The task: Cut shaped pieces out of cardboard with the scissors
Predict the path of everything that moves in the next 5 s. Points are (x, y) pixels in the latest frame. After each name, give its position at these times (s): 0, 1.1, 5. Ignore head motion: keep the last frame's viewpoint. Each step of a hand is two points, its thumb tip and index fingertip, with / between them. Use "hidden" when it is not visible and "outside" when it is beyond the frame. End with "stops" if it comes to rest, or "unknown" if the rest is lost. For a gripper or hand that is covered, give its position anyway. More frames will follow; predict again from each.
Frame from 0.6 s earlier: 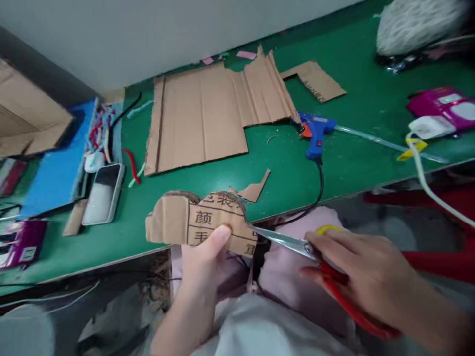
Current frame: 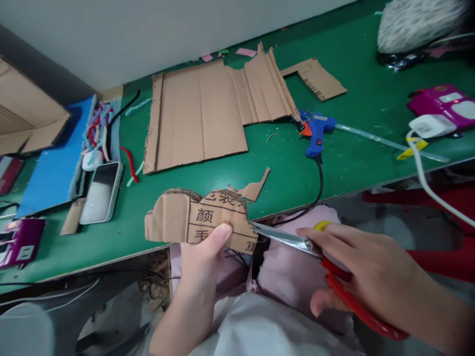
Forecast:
cloud-shaped cardboard cutout stack: (200, 221) (201, 216) (222, 231)
red and yellow scissors: (322, 254) (318, 247) (357, 227)
left hand: (228, 221)/(195, 189) (226, 214)/(200, 188) (230, 236)/(247, 218)
right hand: (311, 299)/(304, 233) (306, 299)/(305, 232) (345, 209)/(326, 192)

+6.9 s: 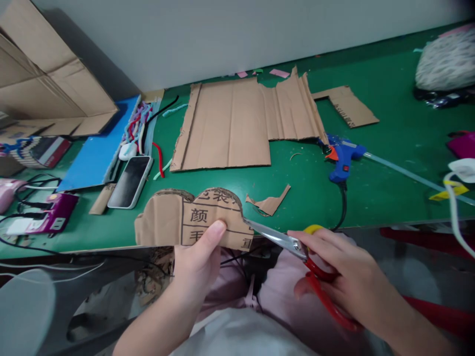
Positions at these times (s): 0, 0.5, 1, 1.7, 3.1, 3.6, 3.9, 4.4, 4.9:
cloud-shaped cardboard cutout stack: (195, 219) (203, 216) (200, 220) (191, 233) (205, 218) (201, 219) (202, 220) (206, 220) (205, 217)
red and yellow scissors: (304, 254) (303, 259) (305, 259) (314, 260) (308, 268) (310, 266) (312, 267) (314, 273) (322, 261)
left hand: (222, 216)/(196, 189) (225, 215)/(202, 187) (224, 220)/(197, 190) (229, 214)/(204, 194) (229, 219)/(204, 188) (228, 222)/(200, 190) (229, 222)/(199, 190) (233, 222)/(204, 189) (229, 218)/(202, 187)
right hand: (297, 273)/(288, 238) (292, 274)/(284, 243) (291, 286)/(289, 238) (305, 266)/(298, 240) (293, 289)/(288, 251) (295, 302)/(289, 244) (301, 287)/(292, 247) (303, 277)/(301, 254) (296, 294)/(301, 244)

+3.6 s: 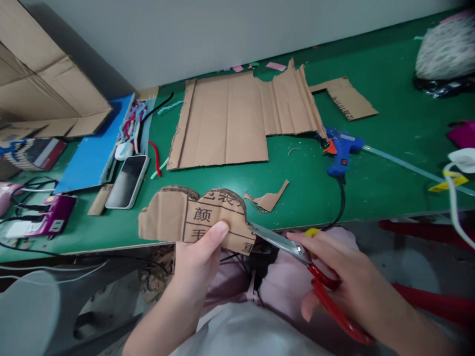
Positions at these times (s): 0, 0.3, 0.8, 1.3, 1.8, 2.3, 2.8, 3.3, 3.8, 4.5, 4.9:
cloud-shaped cardboard cutout stack: (197, 218) (198, 219) (203, 218) (202, 215) (200, 217) (201, 216) (203, 216) (208, 216) (224, 229) (247, 236) (252, 236)
red and yellow scissors: (309, 261) (311, 262) (313, 267) (320, 256) (310, 258) (312, 259) (313, 260) (316, 263) (358, 231) (311, 221) (317, 222)
left hand: (225, 219)/(196, 188) (226, 219)/(195, 188) (229, 220)/(200, 187) (226, 216)/(199, 185) (228, 218)/(195, 185) (230, 216)/(196, 184) (231, 216)/(200, 186) (234, 216)/(207, 190) (250, 237)/(232, 206) (272, 250)/(271, 225) (271, 250)/(271, 221)
right hand: (294, 296)/(287, 240) (300, 282)/(291, 242) (301, 272)/(299, 249) (295, 288)/(300, 240) (294, 291)/(297, 240) (295, 293)/(300, 242) (295, 289)/(300, 243) (303, 281)/(304, 247) (311, 245)/(316, 215) (281, 236)/(287, 220) (284, 235)/(293, 222)

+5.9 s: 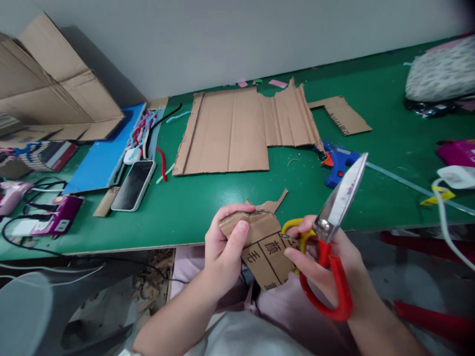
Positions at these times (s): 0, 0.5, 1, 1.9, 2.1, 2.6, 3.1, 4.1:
cloud-shaped cardboard cutout stack: (260, 245) (266, 235) (259, 247) (256, 250) (248, 253) (242, 258) stops
red and yellow scissors: (327, 238) (324, 224) (311, 226) (329, 254) (334, 275) stops
left hand: (241, 222)/(248, 211) (250, 254)/(270, 249) (266, 263)/(298, 267) (261, 249)/(264, 241) (248, 252)/(249, 250) (247, 262)/(248, 257) (251, 264)/(249, 260) (247, 262)/(244, 261)
right hand: (286, 248)/(299, 233) (289, 236)/(301, 221) (280, 240)/(287, 222) (282, 257)/(293, 240) (291, 298)/(301, 239) (319, 322)/(303, 255) (320, 322)/(305, 261) (330, 308)/(303, 255)

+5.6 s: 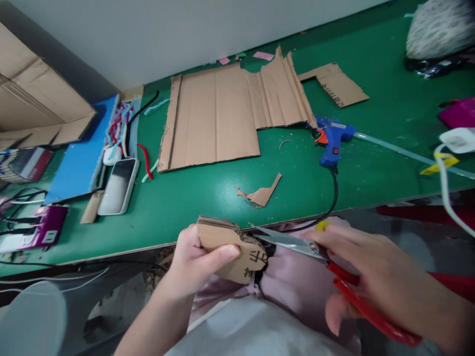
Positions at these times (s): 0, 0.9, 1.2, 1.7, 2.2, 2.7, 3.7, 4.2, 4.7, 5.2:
cloud-shaped cardboard cutout stack: (231, 249) (235, 249) (232, 246) (234, 247) (235, 248) (233, 252) (243, 240) (244, 232) (173, 98) (124, 95)
red and yellow scissors: (327, 259) (328, 263) (323, 255) (320, 255) (322, 255) (337, 256) (345, 232) (290, 219) (324, 15) (262, 158)
left hand: (236, 247)/(235, 246) (240, 242)/(240, 234) (238, 238)/(237, 228) (239, 236)/(239, 229) (241, 236)/(240, 230) (242, 241)/(240, 234) (253, 239)/(248, 227) (258, 232)/(252, 224) (199, 104)/(171, 80) (155, 78)/(123, 56)
right hand: (317, 305)/(305, 242) (316, 283)/(312, 245) (316, 292)/(302, 236) (309, 281)/(305, 239) (313, 278)/(310, 241) (314, 283)/(309, 240) (300, 245)/(299, 219) (271, 224)/(265, 211) (269, 70)/(284, 44) (228, 145)/(222, 172)

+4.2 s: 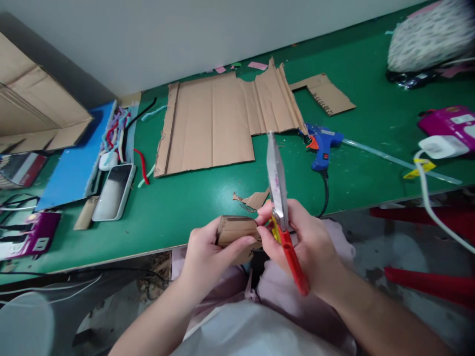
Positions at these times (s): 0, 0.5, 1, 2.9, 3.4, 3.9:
cloud-shaped cardboard cutout stack: (239, 235) (170, 111) (125, 110) (122, 113) (135, 112) (112, 107)
red and yellow scissors: (282, 222) (305, 41) (252, 166) hidden (259, 172) (262, 167)
left hand: (252, 236)/(246, 228) (194, 116)/(168, 95) (154, 94)/(124, 77) (166, 110)/(127, 58) (170, 114)/(138, 66) (158, 105)/(123, 57)
right hand: (264, 227)/(258, 215) (259, 85)/(271, 64) (221, 154)/(216, 179) unknown

